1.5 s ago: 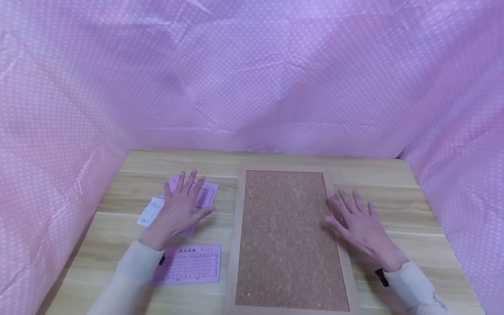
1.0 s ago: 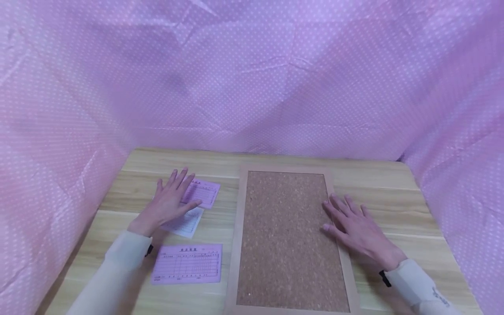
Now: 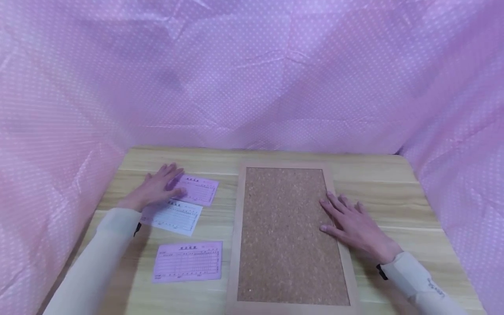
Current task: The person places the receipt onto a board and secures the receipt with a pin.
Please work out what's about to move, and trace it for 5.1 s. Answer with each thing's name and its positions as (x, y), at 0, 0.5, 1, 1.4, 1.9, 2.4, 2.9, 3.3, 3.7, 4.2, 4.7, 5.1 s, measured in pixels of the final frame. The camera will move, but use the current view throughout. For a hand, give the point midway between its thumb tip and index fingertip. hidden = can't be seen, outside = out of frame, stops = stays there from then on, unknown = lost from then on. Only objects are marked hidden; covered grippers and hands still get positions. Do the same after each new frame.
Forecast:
pink paper receipt: (191, 190) (192, 190) (189, 187) (186, 178) (187, 171) (187, 170) (217, 171) (232, 172) (238, 173) (249, 179) (257, 182) (263, 182)
left hand: (178, 181) (180, 186) (176, 180) (172, 172) (173, 170) (183, 169) (210, 169) (222, 170) (230, 171) (240, 176) (249, 179) (252, 179)

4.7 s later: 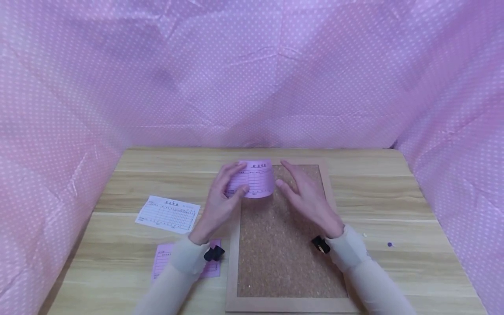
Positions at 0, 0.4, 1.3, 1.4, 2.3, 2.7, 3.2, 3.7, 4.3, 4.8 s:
pink paper receipt: (252, 179) (258, 179) (268, 177) (269, 177) (276, 174) stops
left hand: (245, 177) (248, 176) (245, 175) (245, 174) (249, 170) (248, 166) (250, 167) (252, 170) (253, 170) (254, 173)
right hand: (278, 171) (279, 168) (291, 169) (293, 169) (300, 170) stops

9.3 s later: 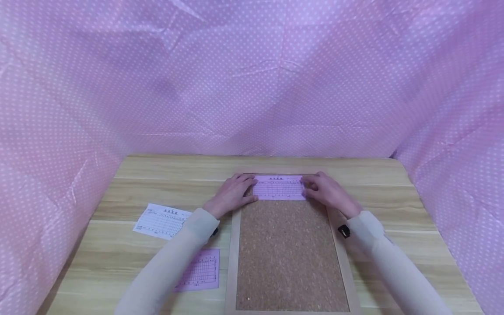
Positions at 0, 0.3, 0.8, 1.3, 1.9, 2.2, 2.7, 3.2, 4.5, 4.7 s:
right hand: (303, 186) (307, 184) (324, 185) (349, 191) (375, 204) (387, 212) (398, 226) (393, 243) (393, 260) (394, 261)

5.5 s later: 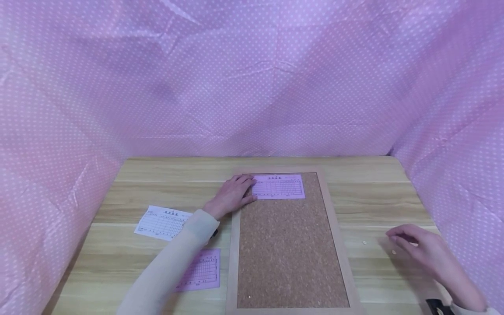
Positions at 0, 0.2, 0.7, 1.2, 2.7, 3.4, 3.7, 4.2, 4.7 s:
purple push pin: (390, 236) (387, 230) (377, 215) (361, 202) (304, 171) (292, 169) (290, 169) (284, 169) (281, 169)
right hand: (394, 240) (391, 232) (381, 218) (364, 203) (305, 171) (294, 169) (291, 170) (284, 170) (280, 170)

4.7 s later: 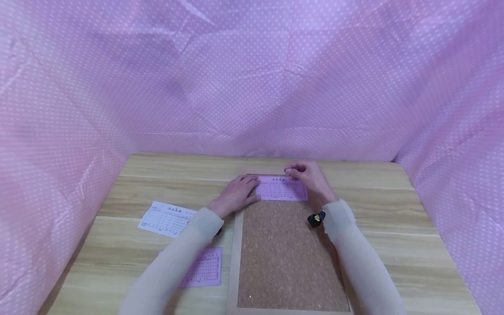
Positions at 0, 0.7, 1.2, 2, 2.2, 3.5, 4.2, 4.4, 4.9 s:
purple push pin: (286, 170) (282, 172) (281, 174) (281, 177) stops
right hand: (285, 171) (282, 173) (282, 175) (281, 178) (281, 178) (280, 179) (282, 181) stops

